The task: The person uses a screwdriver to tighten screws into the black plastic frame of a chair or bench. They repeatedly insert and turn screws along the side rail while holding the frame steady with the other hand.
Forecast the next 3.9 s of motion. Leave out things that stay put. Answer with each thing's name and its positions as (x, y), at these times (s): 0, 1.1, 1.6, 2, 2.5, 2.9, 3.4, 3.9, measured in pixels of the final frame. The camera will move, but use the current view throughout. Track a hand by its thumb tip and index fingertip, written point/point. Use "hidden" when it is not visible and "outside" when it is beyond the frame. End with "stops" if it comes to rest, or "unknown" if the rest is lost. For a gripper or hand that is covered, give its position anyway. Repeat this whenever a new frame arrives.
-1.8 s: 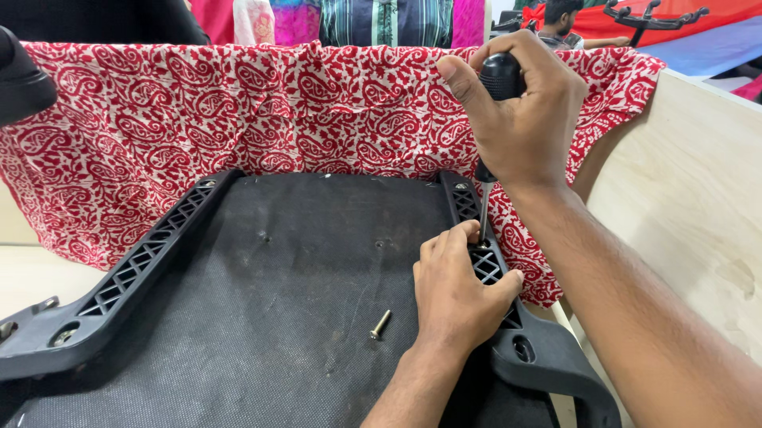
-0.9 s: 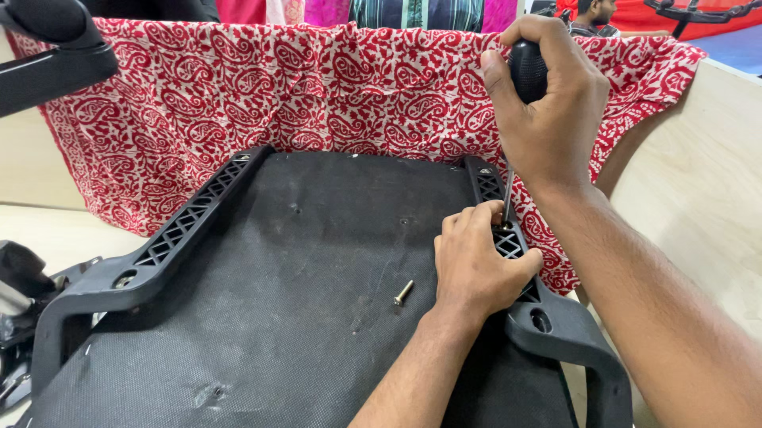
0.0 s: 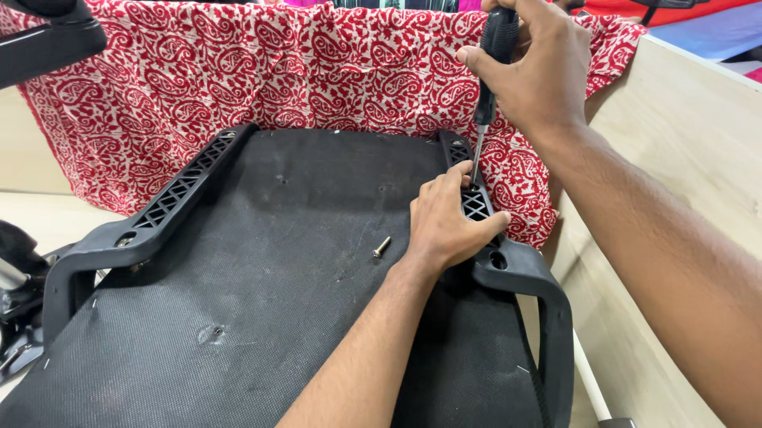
black-handled screwdriver: (487, 97) (519, 101) (530, 106) (523, 111) (492, 116) (505, 108) (537, 97) (546, 97)
left hand: (502, 220)/(466, 163) (521, 240)/(473, 173) (525, 232)/(474, 169) (526, 233)/(472, 171) (528, 233)/(471, 170) (529, 233)/(471, 170) (522, 230)/(475, 171) (521, 228)/(471, 170)
right hand: (467, 57)/(494, 20) (518, 45)/(523, 13) (512, 51)/(531, 17) (515, 54)/outside (461, 45)/(470, 9) (488, 20)/(498, 18) (559, 27)/(556, 4) (549, 41)/(582, 1)

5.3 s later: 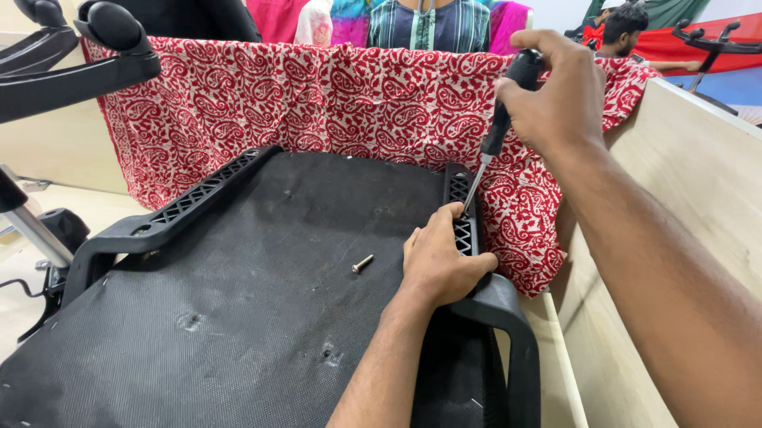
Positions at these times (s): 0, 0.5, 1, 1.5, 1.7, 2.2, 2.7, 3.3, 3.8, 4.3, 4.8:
black-handled screwdriver: (497, 131) (499, 129) (507, 134) (492, 130) (493, 128) (488, 133) (486, 138) (482, 133) (463, 135) (473, 137) (473, 131)
left hand: (490, 261)/(456, 204) (489, 259)/(454, 204) (489, 257)/(455, 206) (490, 258)/(462, 211) (492, 259)/(467, 215) (489, 258)/(468, 214) (490, 260)/(458, 209) stops
right hand: (500, 79)/(515, 40) (510, 76)/(513, 53) (510, 73)/(515, 56) (483, 72)/(487, 51) (491, 83)/(514, 40) (476, 84)/(480, 60) (476, 85)/(471, 58) (485, 82)/(485, 47) (451, 96)/(456, 51) (455, 78)/(464, 64) (475, 79)/(481, 37)

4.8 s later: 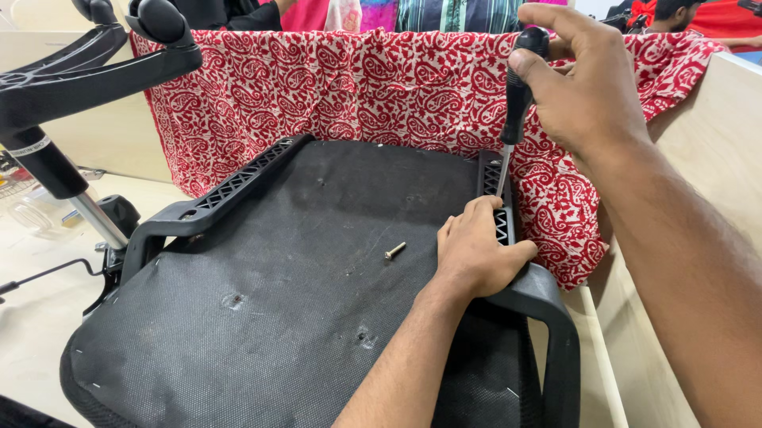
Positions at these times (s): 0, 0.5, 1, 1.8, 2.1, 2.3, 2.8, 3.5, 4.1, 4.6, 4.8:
black-handled screwdriver: (514, 117) (516, 119) (516, 115) (527, 122) (526, 121) (515, 122) (524, 116) (534, 113) (531, 118) (544, 117) (539, 116)
left hand: (530, 249)/(492, 198) (530, 248)/(494, 198) (529, 247)/(518, 224) (527, 251)/(509, 223) (524, 250)/(504, 220) (523, 250)/(505, 220) (523, 247)/(514, 226) (530, 247)/(489, 181) (532, 249)/(489, 186) (533, 248)/(479, 176) (533, 249)/(477, 178)
right hand: (518, 62)/(526, 17) (506, 57)/(520, 26) (510, 57)/(519, 33) (531, 62)/(554, 19) (530, 60)/(532, 32) (503, 59)/(505, 40) (532, 42)/(530, 12) (529, 53)/(542, 23) (537, 48)/(536, 38) (563, 54)/(563, 23) (546, 62)/(557, 19)

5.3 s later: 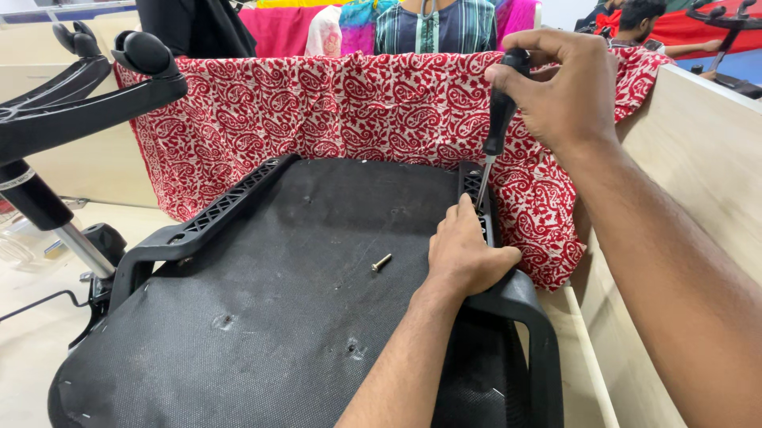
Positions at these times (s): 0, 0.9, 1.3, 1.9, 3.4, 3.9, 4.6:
black-handled screwdriver: (497, 131) (511, 132) (511, 136) (517, 138) (511, 118) (514, 117) (487, 117)
left hand: (511, 255)/(456, 193) (510, 253)/(466, 195) (513, 251)/(471, 197) (515, 256)/(471, 192) (521, 131)/(501, 125) (528, 138)/(495, 136) (500, 148)/(473, 121)
right hand: (494, 71)/(505, 47) (504, 81)/(524, 48) (517, 75)/(524, 63) (547, 37)/(535, 84) (518, 66)/(523, 42) (507, 74)/(527, 38) (463, 101)/(486, 45)

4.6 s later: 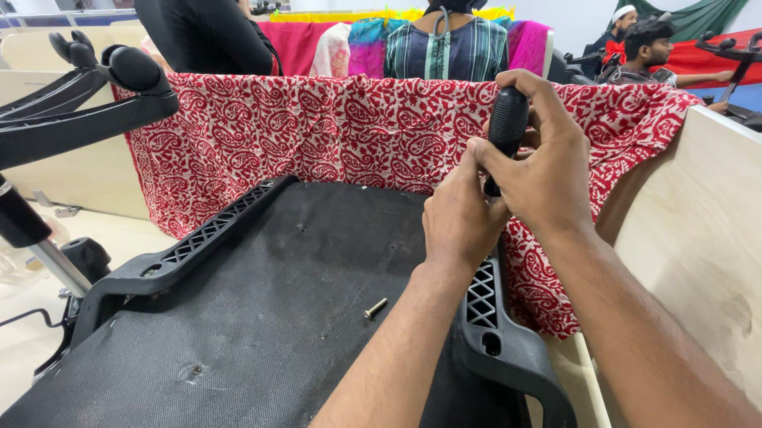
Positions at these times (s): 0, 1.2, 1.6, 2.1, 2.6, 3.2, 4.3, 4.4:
black-handled screwdriver: (498, 160) (485, 170) (494, 169) (498, 176) (491, 171) (497, 169) (511, 168) (513, 167)
left hand: (511, 193)/(482, 161) (498, 277)/(475, 242) (502, 274)/(478, 241) (505, 278)/(470, 261) (503, 276)/(465, 256) (507, 277)/(464, 256) (502, 274)/(469, 254) (502, 274)/(471, 253)
right hand: (472, 143)/(500, 83) (461, 139)/(482, 79) (484, 138)/(498, 74) (481, 127)/(503, 94) (469, 104)/(489, 85) (485, 102)/(496, 85) (498, 106)/(506, 81) (505, 105)/(525, 68)

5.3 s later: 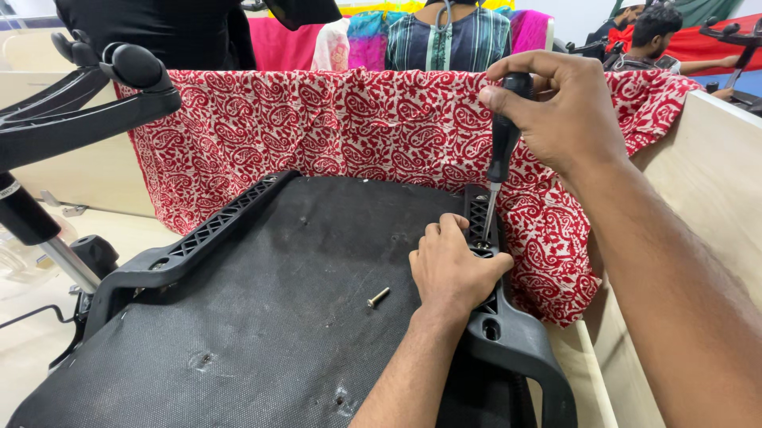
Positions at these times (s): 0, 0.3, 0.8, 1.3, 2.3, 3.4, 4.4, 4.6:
black-handled screwdriver: (499, 160) (506, 162) (506, 159) (489, 178) (489, 161) (504, 162) (599, 169) (599, 169)
left hand: (502, 262)/(460, 224) (501, 263)/(462, 226) (501, 266)/(479, 237) (507, 269)/(484, 243) (507, 267)/(480, 243) (504, 263)/(479, 235) (512, 266)/(483, 233) (514, 268)/(485, 241)
right hand: (489, 98)/(491, 81) (520, 68)/(495, 72) (494, 101)/(515, 67) (463, 123)/(484, 97) (480, 96)/(487, 79) (493, 118)/(493, 76) (643, 119)/(662, 105) (644, 120)/(662, 104)

